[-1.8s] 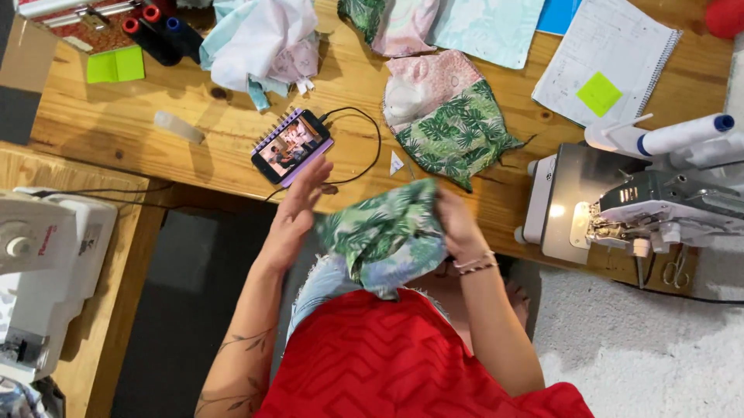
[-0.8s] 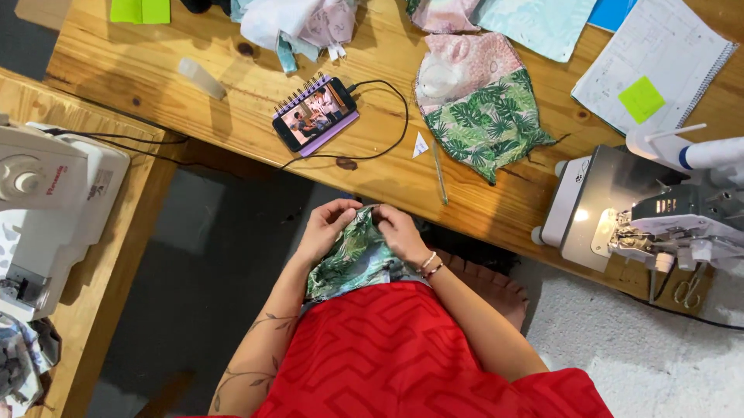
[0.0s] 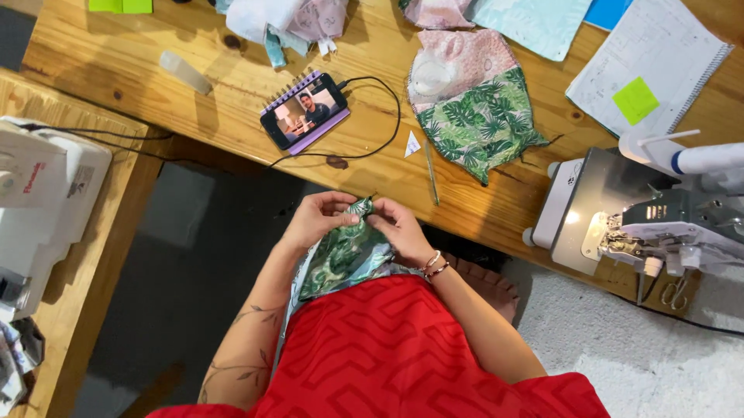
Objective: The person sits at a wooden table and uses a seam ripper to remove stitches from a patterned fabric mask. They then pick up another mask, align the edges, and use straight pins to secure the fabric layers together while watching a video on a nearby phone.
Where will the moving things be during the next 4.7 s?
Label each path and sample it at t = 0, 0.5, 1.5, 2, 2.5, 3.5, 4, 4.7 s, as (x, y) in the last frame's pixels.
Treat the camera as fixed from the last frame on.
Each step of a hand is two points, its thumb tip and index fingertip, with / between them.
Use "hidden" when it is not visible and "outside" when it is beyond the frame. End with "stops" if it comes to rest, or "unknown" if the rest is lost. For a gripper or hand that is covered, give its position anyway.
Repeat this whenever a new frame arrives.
green leaf-print and light blue fabric piece: (349, 253) (353, 250) (367, 241) (368, 239) (370, 236) (371, 238) (365, 236) (370, 227)
left hand: (364, 221)/(356, 200) (363, 224)/(361, 212) (380, 202)/(378, 196) (383, 193)/(382, 192) (381, 189)/(379, 185) (383, 193)/(382, 193) (380, 200)/(375, 192) (369, 190)/(368, 185)
right hand: (364, 218)/(364, 214) (358, 223)/(363, 218) (385, 203)/(384, 204) (385, 202)/(385, 200) (386, 194)/(389, 187) (383, 197)/(385, 194) (381, 201)/(384, 196) (396, 168)/(406, 162)

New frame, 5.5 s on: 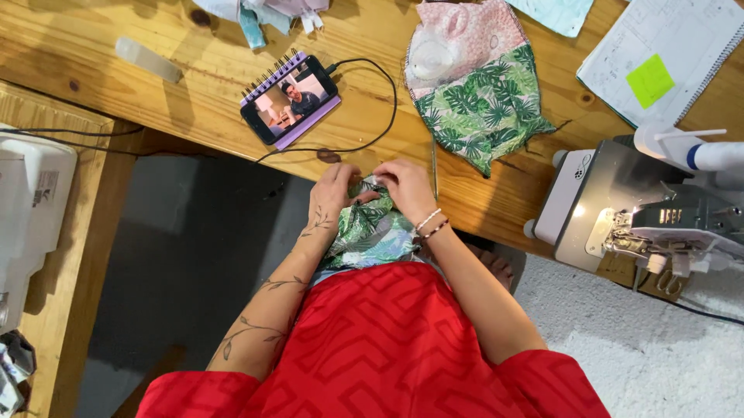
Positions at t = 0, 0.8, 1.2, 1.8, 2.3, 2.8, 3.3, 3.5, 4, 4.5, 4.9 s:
left hand: (375, 197)/(359, 179) (365, 181)/(363, 177) (365, 181)/(364, 179) (357, 191)/(359, 188) (356, 193)/(358, 187) (355, 192)/(357, 188) (371, 169)/(377, 175) (370, 174)/(373, 176) (370, 173)/(372, 176) (370, 175)/(369, 184) (375, 171)/(373, 178)
right hand: (376, 179)/(372, 175) (376, 174)/(383, 166) (384, 180)/(380, 171) (384, 191)/(373, 182) (384, 192)/(372, 184) (388, 195)/(374, 183) (388, 194)/(375, 186) (390, 194)/(373, 184) (391, 196)/(374, 185) (387, 194)/(375, 185) (387, 198)/(402, 188)

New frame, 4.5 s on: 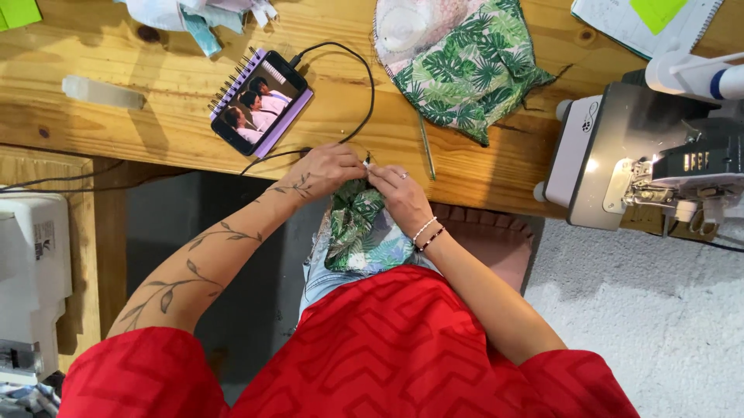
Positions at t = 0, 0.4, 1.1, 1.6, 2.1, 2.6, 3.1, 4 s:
right hand: (380, 184)/(365, 177) (379, 189)/(393, 176) (382, 183)/(386, 181) (383, 183)/(373, 176) (385, 182)/(372, 179) (389, 183)/(370, 181) (387, 183)/(372, 179) (383, 182)/(375, 175)

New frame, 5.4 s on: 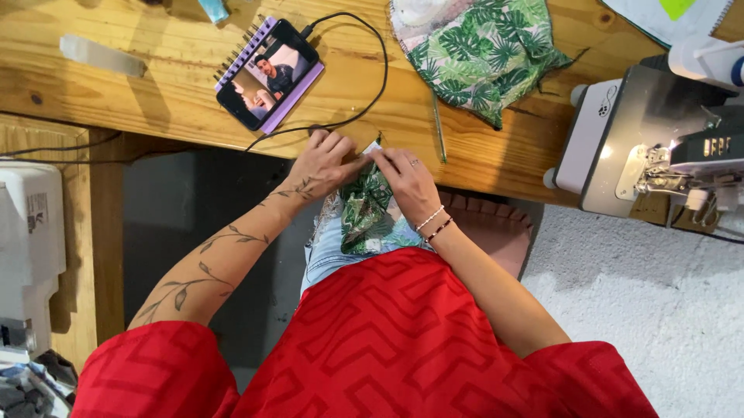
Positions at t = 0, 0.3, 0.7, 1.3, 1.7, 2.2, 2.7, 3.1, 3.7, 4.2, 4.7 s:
left hand: (363, 164)/(365, 158) (360, 163)/(368, 158) (353, 161)/(353, 155) (357, 163)/(351, 147) (357, 163)/(355, 153) (358, 163)/(364, 159) (357, 161)/(366, 158) (357, 161)/(366, 160) (357, 162)/(358, 148) (354, 164)/(355, 157) (360, 160)/(360, 154)

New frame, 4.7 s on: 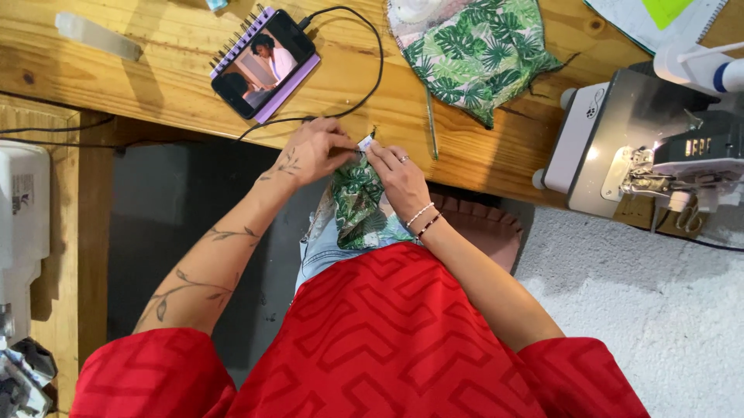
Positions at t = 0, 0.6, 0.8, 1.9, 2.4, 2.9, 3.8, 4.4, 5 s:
small white paper triangle: (365, 143) (375, 150) (380, 149) (381, 151) (382, 150) (382, 151) hidden hidden (375, 143)
thin translucent green pen: (431, 125) (431, 125) (432, 121) (400, 176) (403, 179) (398, 183) (394, 176) (382, 177) (427, 151)
left hand: (355, 153)/(355, 147) (365, 144)/(372, 148) (367, 142)/(371, 151) (367, 142)/(373, 149) (364, 144)/(375, 150) (365, 146)/(375, 150) (364, 144)/(375, 151) (363, 147)/(370, 149) (375, 141)/(381, 140)
right hand: (382, 164)/(366, 154) (387, 160)/(388, 151) (396, 155)/(407, 143) (383, 169)/(381, 163) (385, 171)/(385, 163) (382, 173)/(381, 165) (376, 169)/(373, 162) (365, 171)/(363, 162) (411, 149)/(412, 144)

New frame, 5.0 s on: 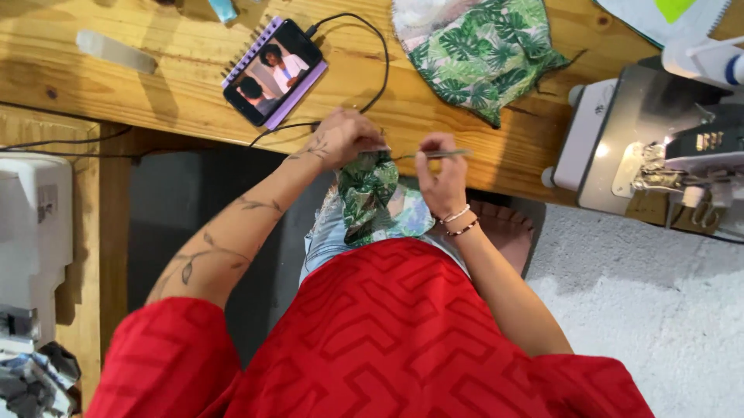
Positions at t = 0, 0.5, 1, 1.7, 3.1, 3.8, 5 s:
green leaf-print and light blue fabric piece: (378, 201) (380, 195) (381, 201) (368, 213) (362, 215) (361, 216) (367, 221)
small white paper triangle: (381, 147) (376, 121) stops
thin translucent green pen: (432, 154) (427, 148) (428, 131) stops
left hand: (380, 146)/(386, 145) (359, 151)/(360, 136) (371, 165)/(369, 160) (353, 173)/(352, 172) (354, 186)/(348, 175) (350, 189)/(346, 183) (357, 187)/(353, 184)
right hand: (416, 153)/(417, 148) (409, 148)/(411, 146) (420, 145)/(436, 125) (362, 173)/(362, 163) (359, 182)/(358, 175) (358, 181)/(357, 176) (363, 192)/(363, 180)

